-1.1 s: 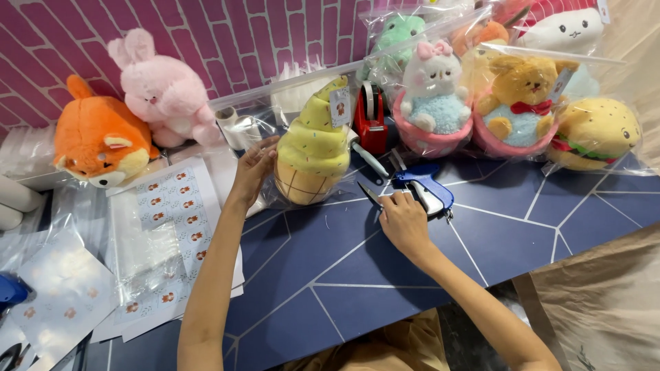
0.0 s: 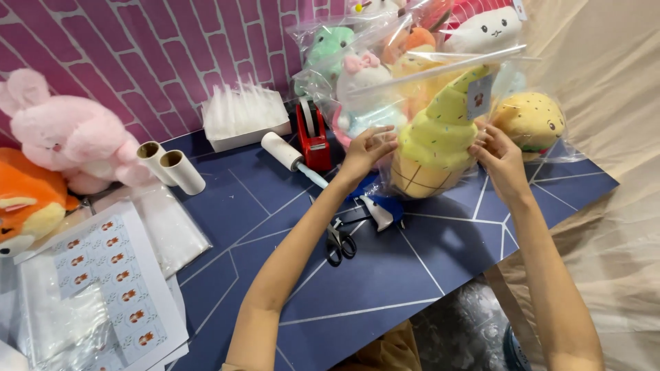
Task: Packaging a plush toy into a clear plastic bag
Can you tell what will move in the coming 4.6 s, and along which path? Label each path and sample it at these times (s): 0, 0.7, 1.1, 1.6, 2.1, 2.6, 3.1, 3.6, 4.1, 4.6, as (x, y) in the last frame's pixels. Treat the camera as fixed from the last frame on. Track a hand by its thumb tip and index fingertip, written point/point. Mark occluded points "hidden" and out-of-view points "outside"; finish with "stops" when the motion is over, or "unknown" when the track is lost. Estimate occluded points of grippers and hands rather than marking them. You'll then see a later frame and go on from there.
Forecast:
ice cream cone plush in a clear plastic bag: (439, 139) (432, 150) (436, 153) (431, 152) (435, 155) (437, 158) (421, 158) (429, 164) (428, 150) (416, 153)
left hand: (401, 144)/(394, 126) (380, 151)/(376, 146) (383, 152)/(378, 142) (391, 175)/(387, 166) (382, 175)/(375, 158) (393, 197)/(388, 180) (381, 206)/(369, 190) (381, 200)/(373, 183) (386, 192)/(384, 159) (404, 188)/(382, 153)
right hand: (467, 145)/(477, 120) (464, 160)/(465, 136) (466, 161)/(469, 137) (456, 156)/(457, 142) (471, 162)/(468, 138) (474, 150)/(474, 139) (456, 151)/(458, 133) (472, 149)/(463, 138) (468, 137)/(471, 130) (457, 124)/(460, 122)

